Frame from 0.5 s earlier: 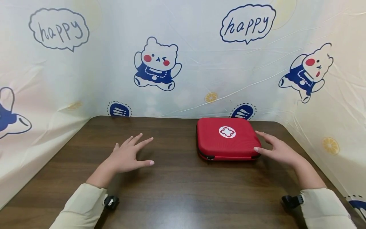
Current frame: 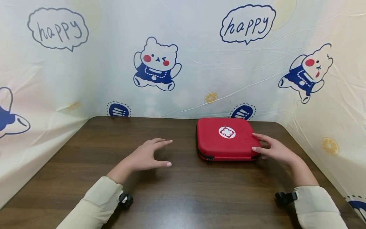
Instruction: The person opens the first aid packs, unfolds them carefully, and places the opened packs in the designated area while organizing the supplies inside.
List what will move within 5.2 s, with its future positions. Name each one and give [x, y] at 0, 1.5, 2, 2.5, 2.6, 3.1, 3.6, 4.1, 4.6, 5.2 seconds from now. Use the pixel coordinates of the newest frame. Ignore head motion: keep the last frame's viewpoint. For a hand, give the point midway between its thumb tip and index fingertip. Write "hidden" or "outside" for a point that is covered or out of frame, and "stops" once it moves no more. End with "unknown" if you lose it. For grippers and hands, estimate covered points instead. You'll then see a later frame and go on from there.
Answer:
red first aid case: [227, 138] [228, 138] [228, 138] [228, 138] [227, 139] [226, 141] [224, 144] [222, 142] [219, 139] [218, 139]
left hand: [166, 153] [202, 167] [203, 164] [196, 162] [194, 161] [186, 149] [181, 140] [180, 142] [181, 148] [183, 153]
right hand: [248, 142] [250, 142] [249, 142] [247, 140] [247, 141] [247, 141] [245, 141] [245, 138] [242, 132] [239, 133]

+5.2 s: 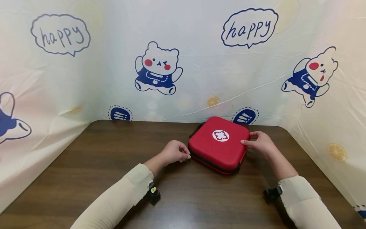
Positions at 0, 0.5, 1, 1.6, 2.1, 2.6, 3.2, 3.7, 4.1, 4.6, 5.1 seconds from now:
red first aid case: [220, 144] [219, 145] [219, 145] [218, 146] [217, 147] [214, 152] [215, 149] [213, 149] [212, 150] [214, 147] [214, 145]
left hand: [184, 158] [187, 164] [184, 162] [180, 155] [179, 148] [176, 142] [173, 142] [171, 147] [171, 150] [176, 155] [183, 161]
right hand: [241, 138] [236, 140] [236, 140] [236, 140] [233, 141] [229, 143] [230, 139] [234, 141] [239, 150] [241, 143] [237, 142]

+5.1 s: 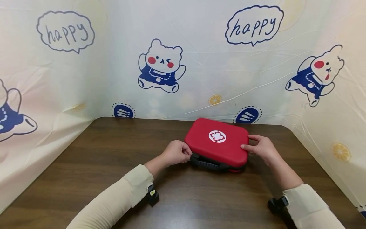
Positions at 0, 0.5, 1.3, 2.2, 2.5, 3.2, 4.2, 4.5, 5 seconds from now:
left hand: [186, 158] [183, 161] [173, 151] [174, 140] [173, 140] [174, 145] [185, 160] [189, 164] [186, 165]
right hand: [240, 141] [239, 141] [239, 141] [236, 136] [237, 135] [240, 140] [235, 137] stops

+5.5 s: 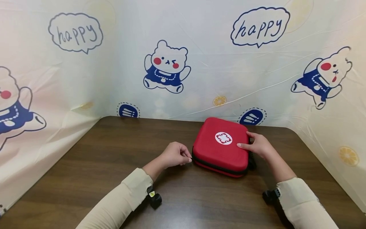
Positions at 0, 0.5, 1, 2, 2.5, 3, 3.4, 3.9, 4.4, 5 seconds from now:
left hand: [185, 161] [183, 157] [184, 153] [186, 157] [186, 155] [201, 151] [208, 153] [208, 152] [207, 152] [205, 149]
right hand: [237, 139] [237, 138] [236, 139] [234, 136] [246, 143] [247, 156] [245, 157] stops

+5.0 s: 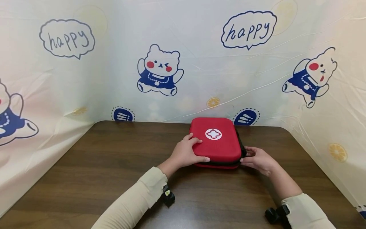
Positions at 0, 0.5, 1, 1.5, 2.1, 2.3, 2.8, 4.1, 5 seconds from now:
red first aid case: [216, 142] [215, 142] [215, 142] [215, 143] [214, 141] [214, 141] [213, 137] [210, 139] [198, 141]
left hand: [200, 151] [198, 148] [199, 149] [205, 152] [204, 149] [203, 147] [200, 142] [191, 136] [157, 123]

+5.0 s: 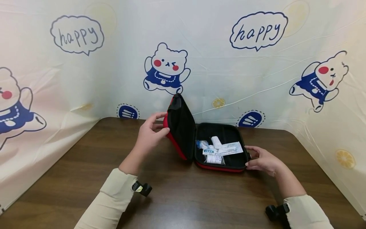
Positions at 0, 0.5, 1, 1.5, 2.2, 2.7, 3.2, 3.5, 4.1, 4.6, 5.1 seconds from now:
left hand: [163, 121] [152, 126] [144, 133] [142, 147] [142, 136] [155, 135] [173, 139] [183, 142] [198, 144] [202, 144] [201, 146]

